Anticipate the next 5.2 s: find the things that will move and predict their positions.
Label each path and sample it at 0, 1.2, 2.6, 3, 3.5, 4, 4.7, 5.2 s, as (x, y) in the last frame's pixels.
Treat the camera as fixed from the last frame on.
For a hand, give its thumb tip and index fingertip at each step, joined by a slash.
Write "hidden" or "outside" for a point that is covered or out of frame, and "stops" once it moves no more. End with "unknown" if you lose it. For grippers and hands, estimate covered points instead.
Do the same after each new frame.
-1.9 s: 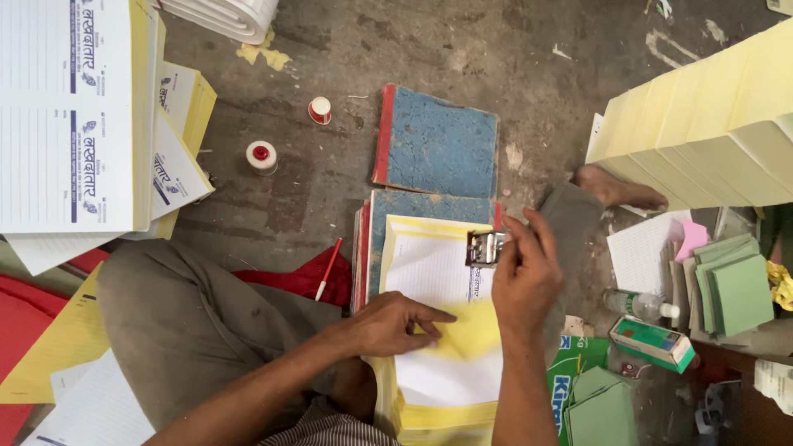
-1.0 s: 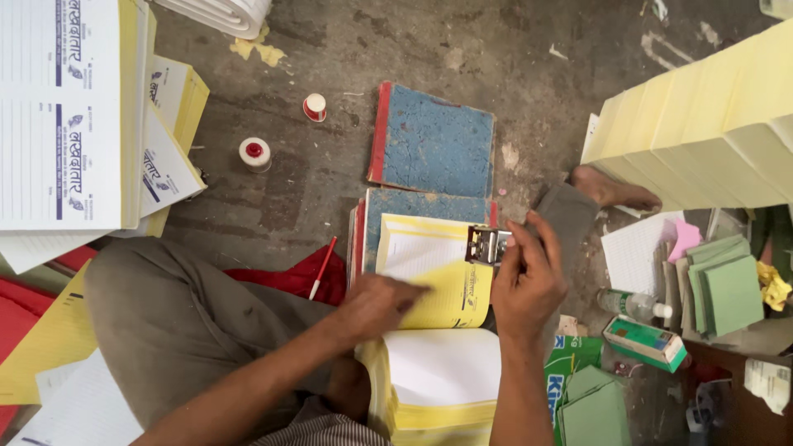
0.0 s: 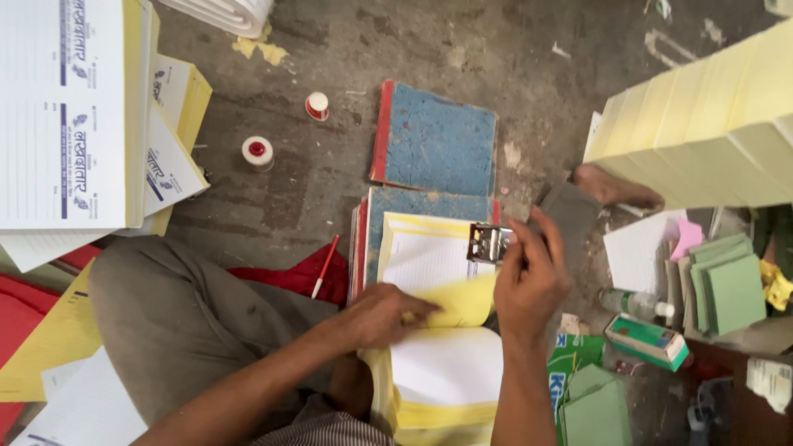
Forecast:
metal numbering stamp: (489, 244) (473, 261) (473, 260) (478, 249) (479, 254) (478, 257) (483, 256) (484, 249)
left hand: (419, 326)/(442, 306) (394, 268)/(419, 244) (410, 285)/(419, 260) (419, 318)/(433, 291) (424, 331)/(436, 304) (419, 294)/(427, 261) (393, 273)/(416, 249) (399, 261)/(414, 244)
right hand: (518, 245)/(515, 228) (493, 249)/(488, 231) (491, 247)/(485, 231) (505, 245)/(501, 226) (504, 247)/(499, 227) (502, 246)/(496, 225) (506, 253)/(500, 235) (508, 246)/(504, 229)

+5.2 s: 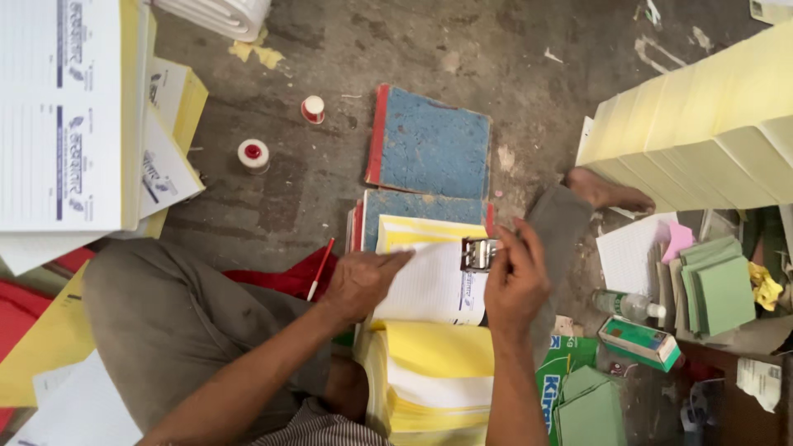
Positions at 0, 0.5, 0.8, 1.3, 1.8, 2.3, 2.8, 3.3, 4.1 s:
metal numbering stamp: (480, 255) (487, 259) (468, 267) (467, 266) (469, 268) (467, 266) (469, 267) (469, 265) (475, 258)
left hand: (396, 266)/(411, 250) (396, 279)/(420, 262) (405, 272)/(413, 246) (397, 272)/(409, 249) (388, 274)/(412, 247) (392, 273)/(413, 247) (393, 266)/(414, 247) (393, 268)/(414, 247) (421, 325)/(434, 296)
right hand: (504, 253)/(500, 236) (511, 258)/(507, 242) (488, 253)/(482, 237) (488, 254)/(482, 236) (488, 254)/(482, 237) (488, 257)/(481, 242) (491, 259)/(484, 241) (488, 253)/(482, 237) (501, 253)/(497, 232)

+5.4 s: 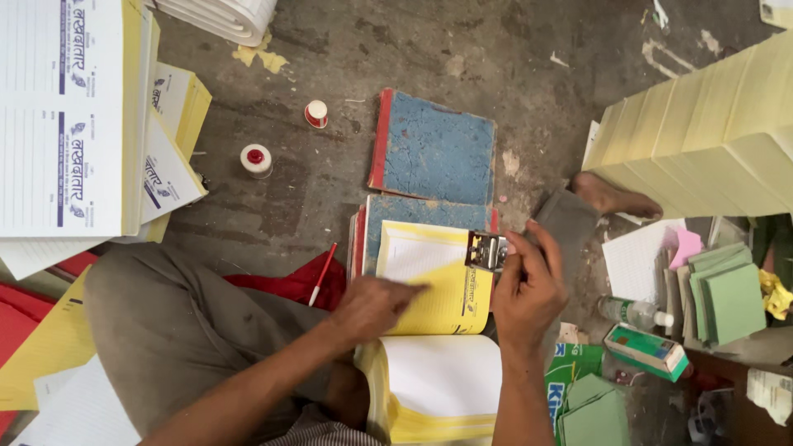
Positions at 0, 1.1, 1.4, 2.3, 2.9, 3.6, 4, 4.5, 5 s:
metal numbering stamp: (488, 251) (475, 262) (482, 255) (474, 262) (489, 251) (471, 264) (479, 256) (479, 258) (473, 262)
left hand: (402, 303)/(430, 287) (414, 308)/(426, 283) (395, 272)/(412, 258) (392, 273)/(411, 251) (399, 300)/(429, 283) (406, 285)/(413, 262) (419, 325)/(433, 297) (416, 329)/(426, 301) (411, 296)/(420, 265)
right hand: (516, 256)/(512, 238) (498, 255)/(494, 237) (507, 256)/(501, 237) (495, 254)/(490, 236) (515, 252)/(510, 235) (491, 250)/(485, 236) (506, 252)/(499, 234) (503, 251)/(497, 232) (498, 254)/(493, 232)

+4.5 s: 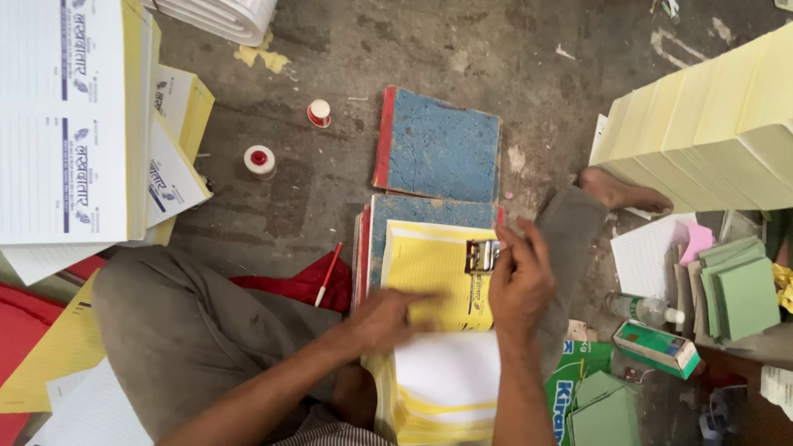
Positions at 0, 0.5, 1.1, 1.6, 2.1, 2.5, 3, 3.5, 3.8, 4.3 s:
left hand: (421, 329)/(431, 300) (415, 295)/(424, 264) (393, 273)/(414, 248) (391, 269)/(413, 247) (398, 264)/(420, 247) (406, 269)/(414, 244) (392, 271)/(413, 246) (396, 266)/(416, 245) (431, 360)/(445, 338) (426, 324)/(434, 288)
right hand: (508, 249)/(502, 230) (503, 252)/(498, 230) (493, 254)/(485, 239) (493, 250)/(486, 234) (497, 254)/(490, 235) (491, 250)/(483, 233) (494, 253)/(485, 234) (494, 252)/(484, 236) (513, 252)/(508, 234) (510, 250)/(503, 231)

